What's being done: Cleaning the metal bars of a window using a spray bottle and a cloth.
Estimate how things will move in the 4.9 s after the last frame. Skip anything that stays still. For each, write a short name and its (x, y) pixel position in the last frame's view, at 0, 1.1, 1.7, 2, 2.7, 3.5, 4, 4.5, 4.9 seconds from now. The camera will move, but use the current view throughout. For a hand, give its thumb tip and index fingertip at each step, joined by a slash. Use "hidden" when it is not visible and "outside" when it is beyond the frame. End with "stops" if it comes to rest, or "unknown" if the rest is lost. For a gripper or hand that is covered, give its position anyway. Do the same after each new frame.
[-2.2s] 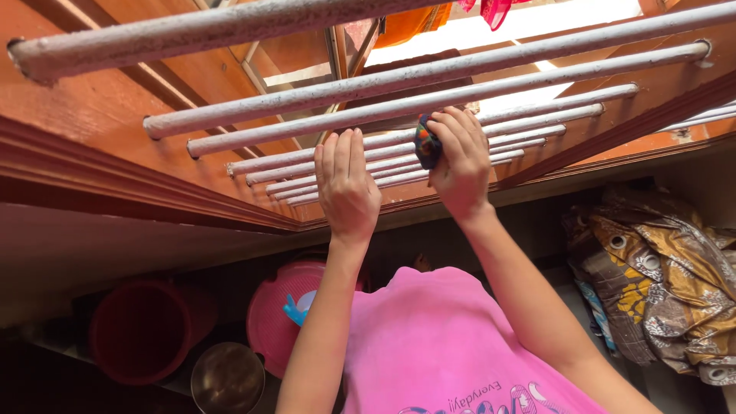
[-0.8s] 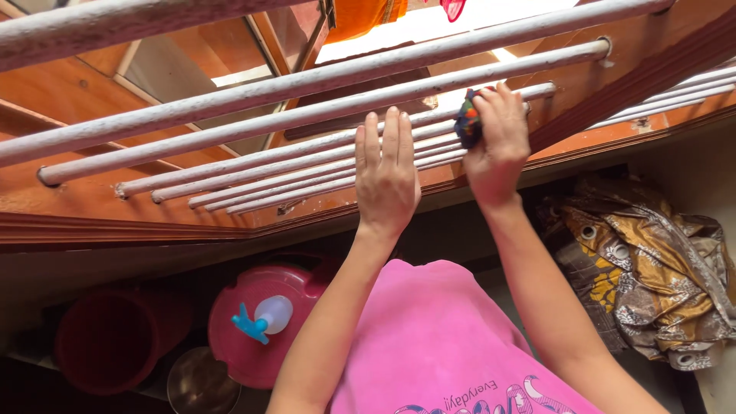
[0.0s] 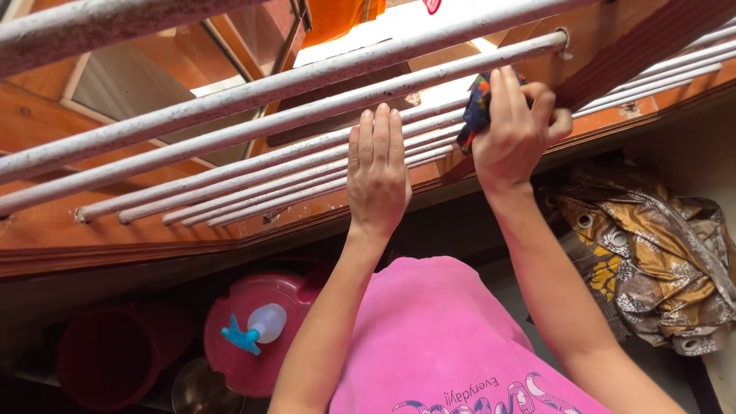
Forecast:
navy floral cloth: (477, 110) hidden hidden hidden (453, 116) (359, 169) (338, 182) (324, 183) (335, 153)
left hand: (394, 153)/(391, 112) (394, 154)/(392, 112) (391, 154)/(395, 115) (392, 155)/(398, 115) (351, 179)/(344, 139) (299, 192)/(279, 163) (285, 194)/(265, 167) (277, 197)/(257, 168) (269, 199)/(257, 166)
right hand: (498, 104)/(500, 70) (461, 77)/(465, 80) (458, 78)/(469, 92) (467, 75)/(470, 79) (447, 111)/(452, 100) (302, 167)/(299, 151) (296, 174)/(281, 158) (285, 177)/(267, 162) (340, 155)/(327, 141)

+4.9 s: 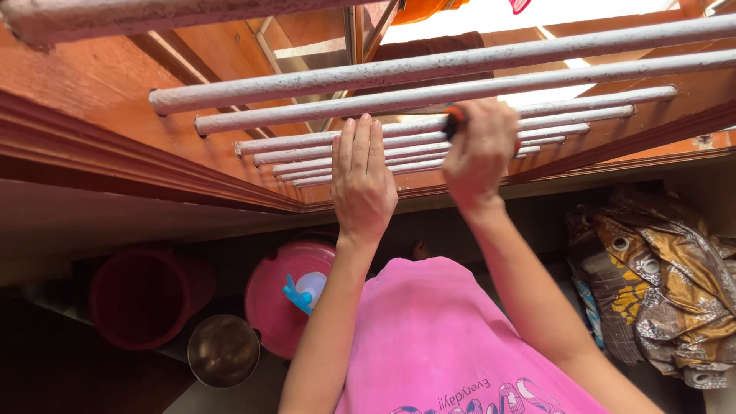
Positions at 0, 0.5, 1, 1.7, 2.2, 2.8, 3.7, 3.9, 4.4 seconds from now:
navy floral cloth: (459, 122) (465, 127) (437, 129) (399, 151) (315, 159) (300, 159) (275, 158) (361, 156) (376, 157)
left hand: (374, 157)/(375, 121) (372, 160)/(375, 123) (334, 164)/(327, 130) (387, 171)/(356, 143) (296, 160)/(291, 133) (333, 152)/(321, 124) (312, 161)/(300, 130) (358, 160)/(354, 130) (366, 152)/(360, 122)
right hand: (461, 126)/(456, 109) (465, 130)/(459, 109) (441, 134)/(434, 109) (363, 151)/(354, 110) (392, 139)/(388, 113) (394, 141)/(389, 122) (393, 142)/(389, 122) (391, 143)/(387, 122) (387, 142)/(383, 121)

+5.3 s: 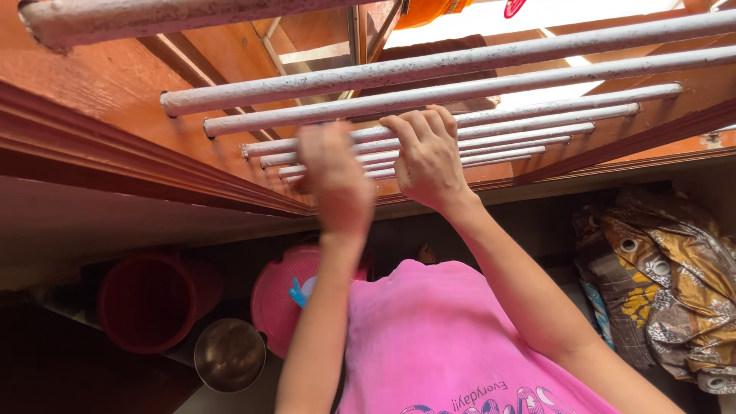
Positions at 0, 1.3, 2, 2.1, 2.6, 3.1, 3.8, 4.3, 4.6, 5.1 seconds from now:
navy floral cloth: (301, 184) (313, 169) (332, 158) (333, 156) (313, 160) (318, 168) (322, 168) (373, 195) (294, 152) (387, 169)
left hand: (346, 149)/(346, 125) (302, 147)/(298, 130) (306, 153)/(261, 147) (288, 149)/(271, 133) (268, 140)/(270, 122) (276, 150)/(283, 128) (279, 152)/(274, 132) (336, 158)/(344, 145) (285, 158)/(264, 132) (323, 167)/(293, 125)
right hand: (408, 151)/(386, 120) (411, 150)/(386, 118) (407, 147)/(383, 115) (408, 147)/(384, 115) (409, 148)/(385, 115) (410, 148)/(386, 115) (410, 150)/(387, 117) (402, 148)/(387, 117) (399, 148)/(386, 125) (328, 174)/(318, 129)

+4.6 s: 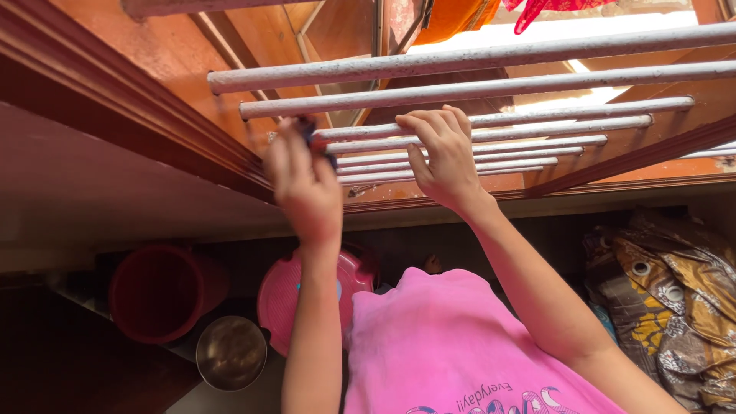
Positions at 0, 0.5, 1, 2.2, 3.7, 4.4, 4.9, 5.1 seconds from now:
navy floral cloth: (313, 140) (400, 162) (378, 183) (407, 178) (455, 166) (469, 121) (484, 152) (484, 170)
left hand: (305, 145)/(287, 120) (339, 157)/(314, 115) (323, 146)/(317, 136) (356, 138)/(349, 117) (424, 105)/(414, 116) (442, 91)/(432, 113) (455, 89)/(446, 118) (465, 79)/(452, 111)
right hand: (412, 144)/(401, 120) (343, 164)/(337, 121) (360, 127)/(373, 128) (378, 113)/(375, 104) (434, 99)/(442, 112) (471, 113)/(476, 98) (489, 104)/(488, 95) (471, 98)/(477, 110)

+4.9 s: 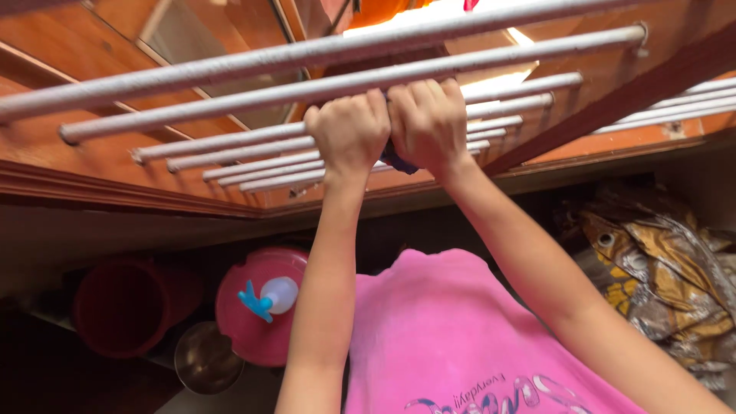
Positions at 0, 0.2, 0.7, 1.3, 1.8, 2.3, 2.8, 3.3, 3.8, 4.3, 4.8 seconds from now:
navy floral cloth: (398, 158) (416, 170) (435, 161) (519, 133) (499, 141) (507, 144) (510, 141) (511, 132) (513, 121) (482, 110) (443, 107)
left hand: (364, 92)/(365, 122) (372, 80)/(370, 113) (397, 77)/(383, 108) (400, 79)/(392, 109) (401, 79)/(391, 112) (401, 80)/(391, 113) (396, 80)/(389, 109) (398, 78)/(389, 106) (398, 82)/(392, 108) (401, 80)/(391, 104) (425, 97)/(414, 106)
right hand: (394, 107)/(394, 97) (391, 96)/(401, 107) (426, 76)/(437, 89) (437, 90)/(444, 91) (519, 57)/(523, 77) (530, 60)/(533, 78) (526, 55)/(529, 76) (477, 76)/(478, 84) (435, 104)/(440, 82) (435, 107)/(428, 84) (447, 120)/(437, 96)

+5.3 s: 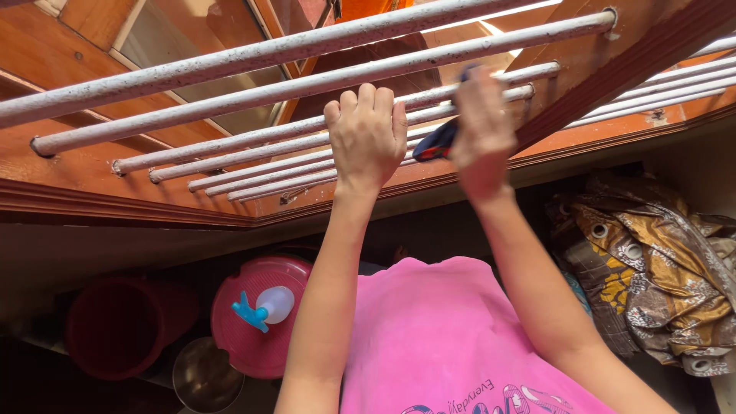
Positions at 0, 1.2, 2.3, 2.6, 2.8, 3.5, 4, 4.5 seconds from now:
navy floral cloth: (446, 131) (519, 105) (506, 128) (512, 133) (503, 135) (473, 142) (428, 161) (416, 163)
left hand: (402, 102)/(388, 107) (402, 98)/(388, 104) (407, 101)/(393, 102) (405, 99)/(393, 102) (404, 101)/(391, 102) (372, 128)/(376, 96) (341, 149)/(333, 109) (344, 160)/(328, 112)
right hand: (471, 108)/(460, 81) (530, 117)/(547, 77) (547, 75)/(556, 54) (558, 74)/(566, 58) (540, 79)/(543, 57) (417, 117)/(407, 100) (361, 131)/(351, 119) (349, 135)/(336, 121)

